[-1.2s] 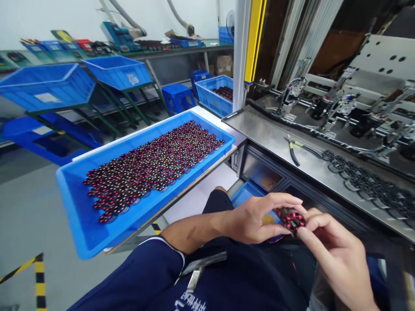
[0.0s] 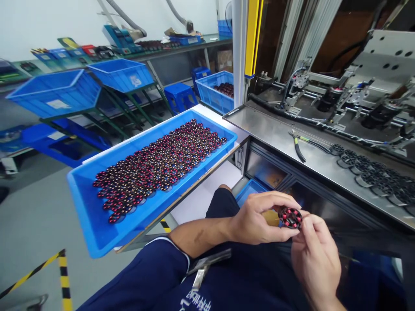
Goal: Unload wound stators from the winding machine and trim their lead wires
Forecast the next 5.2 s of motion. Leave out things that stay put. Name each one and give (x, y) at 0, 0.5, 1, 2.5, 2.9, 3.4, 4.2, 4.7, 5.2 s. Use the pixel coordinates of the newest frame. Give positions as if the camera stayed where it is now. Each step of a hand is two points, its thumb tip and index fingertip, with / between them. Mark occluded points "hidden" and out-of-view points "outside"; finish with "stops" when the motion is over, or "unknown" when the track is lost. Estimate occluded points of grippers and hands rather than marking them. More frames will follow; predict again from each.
red-wire wound stator: (291, 219) (291, 221) (289, 222) (295, 235) (299, 231) (300, 230) (306, 219) (312, 229) (311, 228)
left hand: (301, 238)/(299, 210) (299, 244)/(303, 215) (299, 248)/(301, 215) (305, 273)/(312, 235) (307, 273)/(312, 229) (319, 267)/(312, 220) (290, 221)/(304, 215) (302, 237)/(308, 225) (312, 257)/(313, 217)
right hand: (306, 220)/(300, 222) (310, 220)/(305, 224) (303, 234)/(305, 236) (298, 251)/(303, 237) (312, 243)/(308, 252) (319, 237)/(316, 243) (320, 226)/(322, 229) (328, 241)/(326, 240) (315, 223)/(306, 222)

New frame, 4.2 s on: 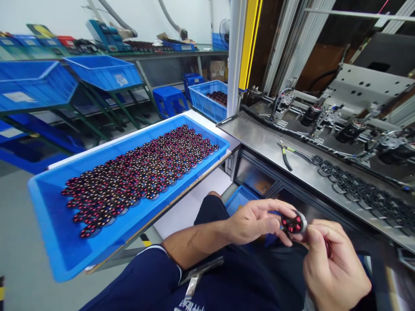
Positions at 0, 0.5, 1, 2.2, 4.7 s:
red-wire wound stator: (294, 224) (299, 233) (298, 232) (297, 230) (302, 233)
left hand: (281, 225)/(292, 220) (291, 240)/(296, 229) (299, 258)/(299, 221) (296, 233)/(294, 223) (304, 264)/(301, 220)
right hand: (306, 230)/(307, 232) (312, 243)/(310, 242) (301, 226)/(294, 226) (319, 255)/(344, 226) unknown

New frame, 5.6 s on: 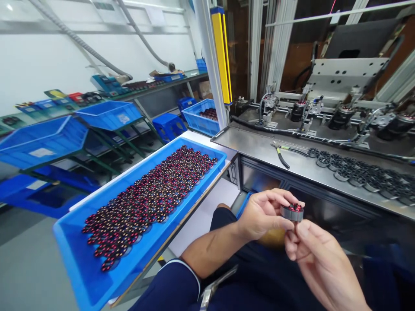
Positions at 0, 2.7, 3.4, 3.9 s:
red-wire wound stator: (293, 212) (264, 219) (246, 197) (253, 195)
left hand: (298, 233)/(286, 209) (269, 239)/(274, 215) (250, 196)/(253, 188) (259, 203)/(259, 187)
right hand: (300, 223)/(290, 237) (290, 190)/(294, 176) (279, 157)/(285, 154) unknown

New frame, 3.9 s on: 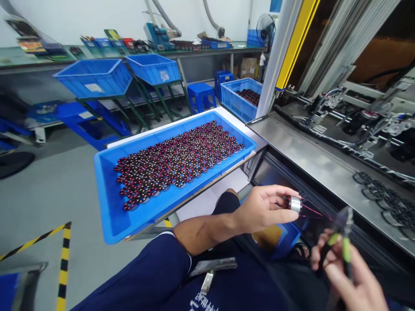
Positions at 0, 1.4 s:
red-wire wound stator: (293, 205) (314, 232)
left hand: (303, 219)/(302, 199) (322, 242)/(324, 231)

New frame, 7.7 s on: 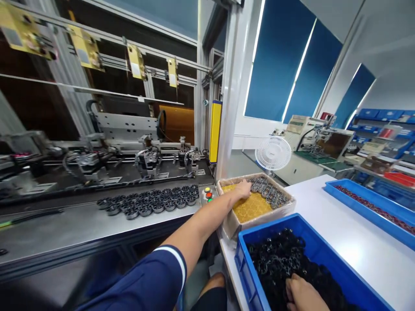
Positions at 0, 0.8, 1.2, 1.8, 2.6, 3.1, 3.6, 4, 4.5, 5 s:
bare steel stator core: hidden (208, 291) outside outside outside (190, 303) outside outside outside outside
black plastic insulator cap: hidden (238, 298) outside outside outside (182, 306) outside outside outside outside
left hand: (256, 194)/(255, 188) outside/(223, 278) outside outside outside outside/(212, 300) outside/(215, 288) outside/(234, 305) outside/(225, 307) outside
right hand: (297, 307)/(288, 299) (243, 301)/(241, 294) outside outside outside/(238, 282) unknown

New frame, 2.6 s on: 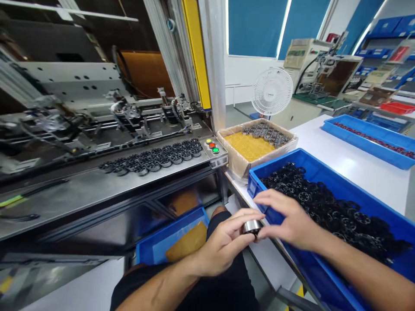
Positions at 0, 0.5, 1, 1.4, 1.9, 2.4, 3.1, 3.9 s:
bare steel stator core: (252, 226) (223, 211) (226, 215) (244, 223) (241, 220) (241, 222) (243, 225) (241, 233)
black plastic insulator cap: (254, 232) (218, 214) (221, 217) (238, 222) (235, 220) (236, 221) (238, 224) hidden
black plastic insulator cap: hidden hidden (253, 219) (252, 224) (246, 221) (246, 223) (249, 227) (244, 238)
left hand: (253, 233)/(262, 217) (231, 221)/(240, 208) (237, 241)/(242, 199) (249, 252)/(260, 206) (246, 257)/(252, 208) (242, 263)/(253, 212) (243, 264)/(254, 214) (247, 252)/(258, 215)

